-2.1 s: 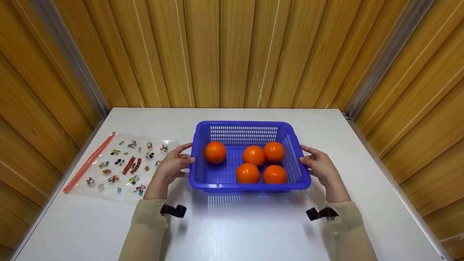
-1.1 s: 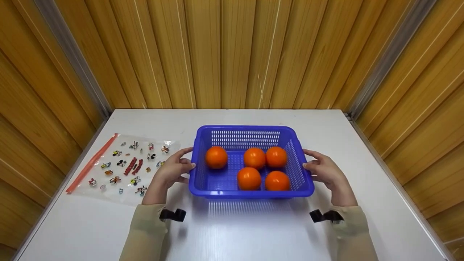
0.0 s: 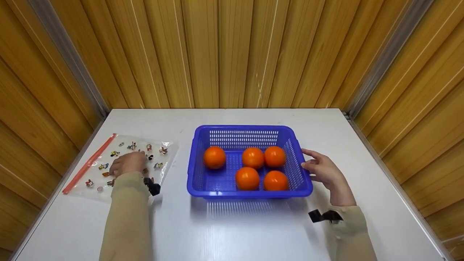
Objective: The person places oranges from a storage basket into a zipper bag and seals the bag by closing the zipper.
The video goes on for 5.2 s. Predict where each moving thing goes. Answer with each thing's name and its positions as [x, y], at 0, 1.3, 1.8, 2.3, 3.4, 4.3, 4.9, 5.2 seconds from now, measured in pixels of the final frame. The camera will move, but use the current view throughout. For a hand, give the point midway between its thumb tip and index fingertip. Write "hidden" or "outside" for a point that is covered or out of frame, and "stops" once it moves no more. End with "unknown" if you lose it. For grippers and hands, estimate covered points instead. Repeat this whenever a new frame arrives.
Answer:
clear printed bag with red zipper: [123, 168] [122, 167] [125, 171] [122, 168] [121, 168] [146, 163] [153, 165] [160, 163]
left hand: [133, 159] [145, 160] [150, 157] [149, 167] [158, 163] [174, 148] [183, 151] [186, 151]
right hand: [305, 159] [304, 159] [305, 159] [305, 159] [305, 159] [269, 148] [197, 142] [192, 150]

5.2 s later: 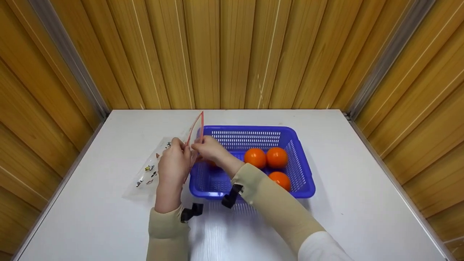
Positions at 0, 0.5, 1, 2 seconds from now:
clear printed bag with red zipper: [164, 163] [169, 163] [183, 155] [185, 157]
left hand: [189, 151] [185, 148] [160, 143] [170, 145]
right hand: [195, 150] [201, 150] [222, 144] [225, 142]

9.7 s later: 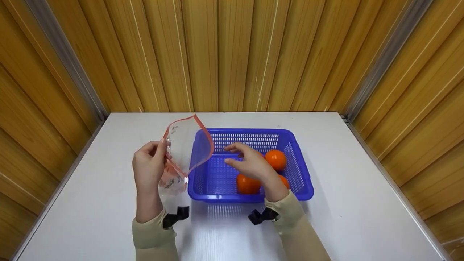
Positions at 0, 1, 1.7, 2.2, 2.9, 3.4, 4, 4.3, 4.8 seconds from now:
orange: [170, 173] [170, 173] [170, 173] [170, 173] [170, 173] [170, 174] [169, 175] [169, 175] [165, 184]
orange: [248, 183] [247, 183] [243, 175] [239, 162] [233, 146] [219, 141] [197, 152] [197, 154] [170, 176]
right hand: [228, 158] [241, 186] [240, 176] [239, 159] [238, 143] [223, 139] [195, 152] [196, 153] [212, 146]

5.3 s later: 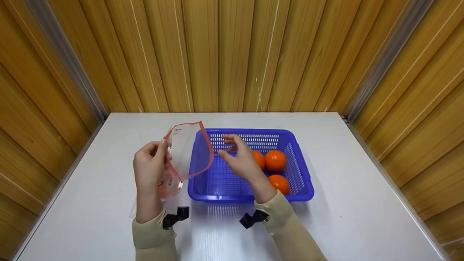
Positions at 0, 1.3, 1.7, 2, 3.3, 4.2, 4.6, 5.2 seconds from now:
orange: [278, 186] [278, 186] [277, 185] [276, 185] [271, 171] [264, 154] [255, 151] [231, 147]
right hand: [224, 146] [272, 176] [271, 184] [271, 188] [269, 167] [269, 149] [258, 147] [234, 143]

